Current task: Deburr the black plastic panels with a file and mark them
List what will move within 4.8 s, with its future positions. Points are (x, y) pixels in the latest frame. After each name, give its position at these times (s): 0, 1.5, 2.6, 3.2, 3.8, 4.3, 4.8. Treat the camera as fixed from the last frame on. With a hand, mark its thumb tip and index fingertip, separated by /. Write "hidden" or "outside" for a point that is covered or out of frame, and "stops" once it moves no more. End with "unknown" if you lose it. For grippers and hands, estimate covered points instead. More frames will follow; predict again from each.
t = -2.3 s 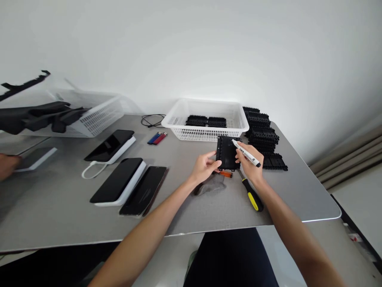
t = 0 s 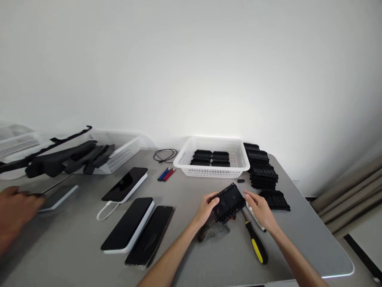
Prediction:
black plastic panel: (229, 202) (203, 154) stops
white marker pen: (255, 217) hidden (259, 233) stops
black plastic panel: (275, 200) (275, 200) (273, 198) (245, 187) (216, 182) stops
orange lighter: (227, 214) (227, 214) (227, 214) (227, 214) (227, 214) (225, 207) (231, 195)
right hand: (247, 197)/(243, 195) (207, 147)/(209, 148) (278, 210)/(268, 203) (242, 202)/(235, 197) (227, 206)/(221, 202) (227, 213)/(225, 210) (228, 200)/(229, 202)

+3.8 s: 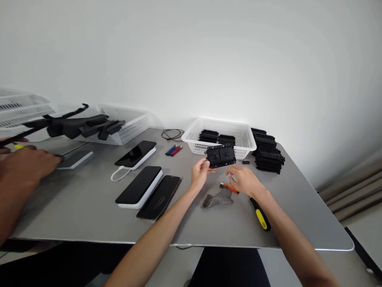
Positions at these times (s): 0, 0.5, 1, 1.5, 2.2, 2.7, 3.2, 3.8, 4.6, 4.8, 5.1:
black plastic panel: (221, 155) (220, 155) (221, 155) (224, 155) (227, 158) (226, 158) (220, 156) (221, 157) (215, 150) (217, 151) (223, 159)
orange lighter: (230, 188) (229, 181) (235, 168) (220, 172) (221, 174) (223, 172) (233, 164) (232, 165) (243, 150) stops
left hand: (211, 161)/(211, 158) (211, 161)/(210, 159) (210, 161)/(210, 159) (212, 165)/(213, 160) (213, 169)/(215, 162) (216, 167)/(215, 162) (212, 163)/(209, 160) (213, 164)/(211, 160) (209, 160)/(205, 158) (210, 161)/(205, 156) (215, 164)/(213, 158)
right hand: (230, 178)/(225, 175) (230, 186)/(228, 184) (232, 172)/(233, 175) (217, 161)/(218, 172) (220, 164)/(221, 170) (222, 164)/(223, 168) (233, 156)/(234, 160) (231, 156)/(232, 161) (228, 151)/(234, 155) stops

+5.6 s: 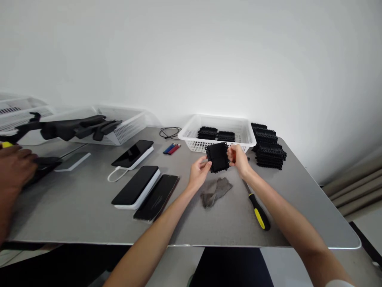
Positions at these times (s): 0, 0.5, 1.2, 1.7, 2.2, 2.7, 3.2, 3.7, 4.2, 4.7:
black plastic panel: (217, 157) (223, 158) (222, 158) (222, 159) (213, 154) (219, 156) (219, 156) (227, 159) (225, 157) (219, 157)
orange lighter: (230, 155) (225, 167) (228, 164) (227, 164) (233, 149) (240, 148) (235, 154) (219, 174) (222, 171) (232, 162)
right hand: (230, 148)/(232, 154) (221, 159)/(222, 164) (226, 156)/(225, 160) (224, 156)/(225, 161) (222, 153)/(230, 152) (229, 151)/(236, 155) (231, 145)/(233, 151) (214, 165)/(217, 171) (219, 162)/(220, 167) (230, 154)/(232, 158)

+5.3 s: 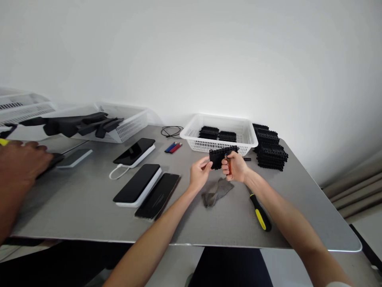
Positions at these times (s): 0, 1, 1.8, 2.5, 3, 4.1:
orange lighter: (229, 166) (233, 155) (232, 158) (225, 168) (225, 168) (231, 160)

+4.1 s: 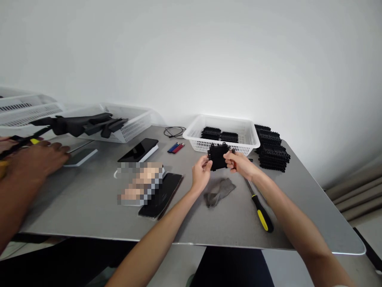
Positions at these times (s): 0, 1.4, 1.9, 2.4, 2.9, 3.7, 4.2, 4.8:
black plastic panel: (218, 156) (223, 151) (223, 150) (227, 152) (223, 152) (219, 152) stops
orange lighter: (233, 160) (246, 144) (228, 169) (225, 172) (225, 170) (231, 166) (237, 159) (231, 178)
left hand: (212, 161)/(212, 157) (214, 160)/(210, 156) (215, 161)/(209, 155) (217, 163)/(213, 155) (213, 160)/(209, 154) (210, 159)/(205, 153) stops
right hand: (223, 156)/(230, 158) (239, 144)/(244, 149) (223, 161)/(225, 167) (221, 165)/(223, 169) (222, 159)/(222, 168) (227, 159)/(228, 164) (232, 146)/(231, 153) (229, 180)/(233, 183)

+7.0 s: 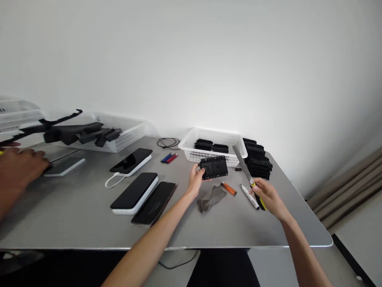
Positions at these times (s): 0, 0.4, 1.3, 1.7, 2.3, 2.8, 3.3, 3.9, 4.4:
black plastic panel: (214, 167) (214, 171) (220, 176) (219, 175) (218, 174) (219, 174) (217, 174) (216, 173) (219, 176)
metal file with yellow and black handle: (251, 180) (234, 170) (228, 179) (229, 178) (231, 176) (231, 176) (234, 174) (239, 171) (230, 177)
left hand: (205, 169)/(203, 167) (207, 171)/(203, 171) (213, 175)/(209, 173) stops
right hand: (253, 187)/(249, 187) (233, 168)/(232, 174) (227, 178)/(236, 188) (229, 176)/(237, 186) (231, 175)/(239, 186) (231, 174)/(238, 185) (234, 172)/(241, 184) (239, 170)/(245, 183) (230, 176)/(238, 186)

